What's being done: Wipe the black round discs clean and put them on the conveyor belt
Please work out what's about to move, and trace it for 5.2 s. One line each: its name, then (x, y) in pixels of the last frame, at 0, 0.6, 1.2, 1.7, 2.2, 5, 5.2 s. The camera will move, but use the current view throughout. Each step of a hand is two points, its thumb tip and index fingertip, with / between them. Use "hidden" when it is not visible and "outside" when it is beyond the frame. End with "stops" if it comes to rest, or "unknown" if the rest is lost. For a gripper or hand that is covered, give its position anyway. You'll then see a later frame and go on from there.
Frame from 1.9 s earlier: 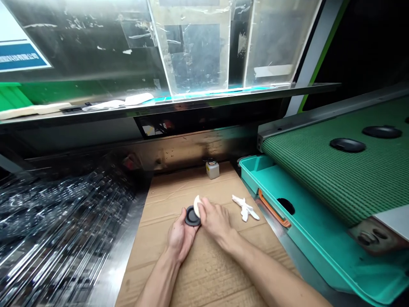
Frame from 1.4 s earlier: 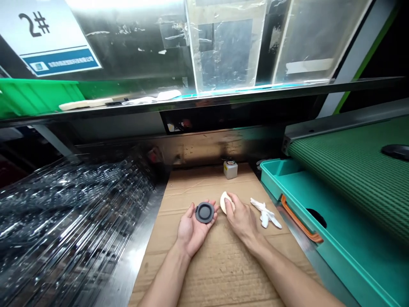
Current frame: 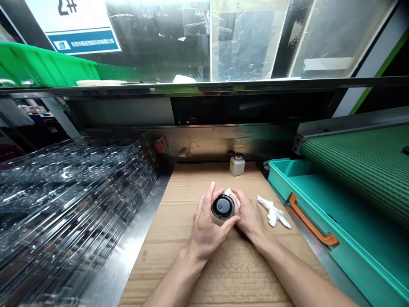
white round wiping pad: (230, 194) (212, 215) (216, 206) (229, 200) (231, 199) hidden (241, 196)
black round disc: (223, 206) (214, 202) (210, 205) (211, 206) (211, 211) hidden (173, 260)
black round disc: (406, 150) (406, 150) (406, 150) (406, 150) (406, 150) (252, 205) (227, 211)
left hand: (235, 223)/(213, 184) (207, 195)/(215, 193) (207, 198)/(214, 196) (208, 199)/(212, 195) (215, 208)/(209, 200) (273, 199)/(267, 191) (236, 205)/(235, 199)
right hand: (233, 197)/(231, 192) (221, 204)/(219, 194) (222, 204)/(221, 193) (232, 198)/(232, 192) (234, 197)/(234, 192) (244, 204)/(241, 201) (246, 198)/(242, 190)

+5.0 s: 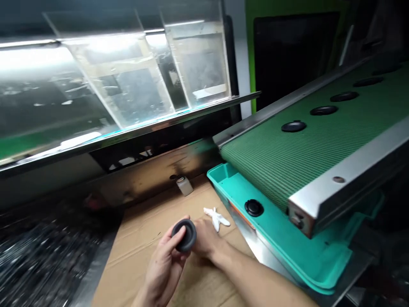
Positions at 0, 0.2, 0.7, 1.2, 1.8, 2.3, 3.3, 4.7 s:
white round wiping pad: hidden (182, 226) (174, 239) (167, 260) (187, 221) (182, 256) (186, 248) (182, 227)
black round disc: (183, 235) (172, 248) (175, 252) (174, 249) (174, 247) (176, 246) stops
left hand: (186, 227)/(188, 217) (169, 243)/(173, 234) (160, 240)/(174, 234) (164, 239)/(177, 234) (162, 243)/(171, 234) (165, 242)/(172, 235) stops
right hand: (183, 234)/(185, 229) (184, 227)/(184, 218) (175, 241)/(176, 228) (169, 252)/(169, 236) (188, 219)/(189, 213) (178, 252)/(174, 251) (184, 243)/(180, 243) (184, 231)/(183, 218)

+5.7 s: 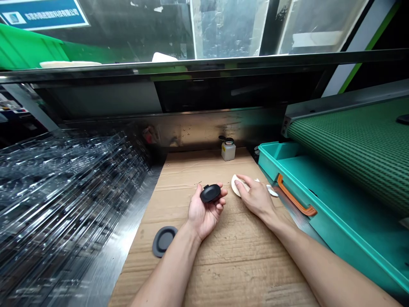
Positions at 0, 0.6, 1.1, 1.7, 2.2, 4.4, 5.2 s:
white round wiping pad: (236, 185) (229, 193) hidden hidden (229, 192) hidden (232, 183)
black round disc: (211, 194) (211, 197) (233, 191) (229, 198) (212, 198) (184, 170) (184, 170)
black round disc: hidden hidden hidden hidden hidden (319, 151) (209, 191)
left hand: (203, 185)/(220, 185) (201, 184)/(223, 189) (235, 194)/(231, 188) (243, 209)/(220, 177) (220, 191)/(218, 202) (320, 160)/(309, 152) (202, 183)/(205, 184)
right hand: (238, 182)/(236, 176) (231, 190)/(228, 183) (236, 195)/(229, 184) (237, 197)/(227, 184) (231, 190)/(228, 183) unknown

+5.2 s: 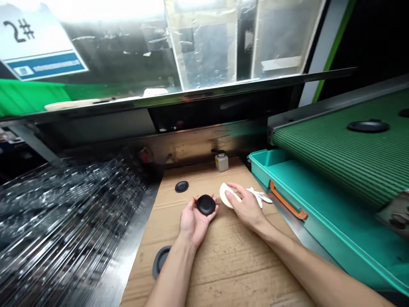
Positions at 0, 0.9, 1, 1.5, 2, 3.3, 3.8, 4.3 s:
white round wiping pad: (227, 194) (209, 206) (211, 194) (218, 193) (219, 208) (228, 197) (226, 192) (225, 192)
black round disc: (206, 205) (206, 211) (209, 205) (213, 205) (211, 205) (211, 206) (221, 209) (220, 209)
left hand: (198, 197)/(201, 198) (204, 197)/(213, 194) (203, 197)/(213, 193) (207, 197)/(215, 194) (206, 196)/(214, 193) (205, 199)/(213, 193) (235, 219)/(207, 185) (233, 219)/(209, 186)
right hand: (229, 193)/(227, 185) (212, 203)/(214, 192) (212, 200)/(213, 190) (221, 195)/(221, 186) (218, 204)/(212, 201) (230, 193)/(227, 189) stops

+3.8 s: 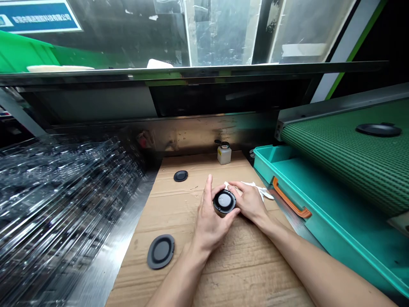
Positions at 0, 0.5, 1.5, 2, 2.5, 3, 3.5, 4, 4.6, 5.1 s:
white round wiping pad: (227, 185) (227, 185) (214, 198) (232, 187) (231, 187) (219, 204) (230, 191) (230, 188) (230, 184) (231, 188)
black round disc: (224, 201) (224, 202) (210, 199) (213, 198) (214, 198) (211, 200) (215, 191) (227, 204) (214, 195) (215, 197)
left hand: (238, 213)/(211, 175) (237, 213)/(212, 176) (207, 190)/(216, 188) (204, 191)/(214, 188) (205, 190)/(215, 187) (206, 190)/(212, 187) (221, 195)/(211, 183) (240, 215)/(219, 179) (223, 196)/(213, 180) (209, 192)/(211, 187)
right hand: (230, 187)/(228, 183) (230, 187)/(228, 184) (218, 197)/(216, 185) (231, 187)/(230, 178) (231, 186)/(230, 178) (222, 195)/(219, 192) (231, 188)/(229, 184) (230, 188)/(229, 185) (230, 185)/(229, 178) (233, 185)/(231, 178)

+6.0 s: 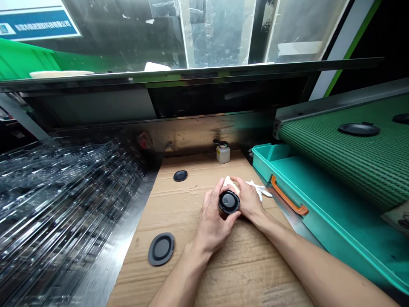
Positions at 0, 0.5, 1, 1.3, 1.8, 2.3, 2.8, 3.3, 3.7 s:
black round disc: (229, 202) (226, 225) (227, 222) (227, 214) (182, 172) (185, 173) (186, 174) (183, 171) (193, 170)
left hand: (239, 214)/(224, 180) (210, 198)/(209, 198) (241, 243)/(225, 214) (233, 229)/(230, 207) (184, 181)/(183, 166) (188, 183)/(188, 169) (183, 183)/(190, 172) (186, 178)/(186, 169) (224, 152)/(215, 144)

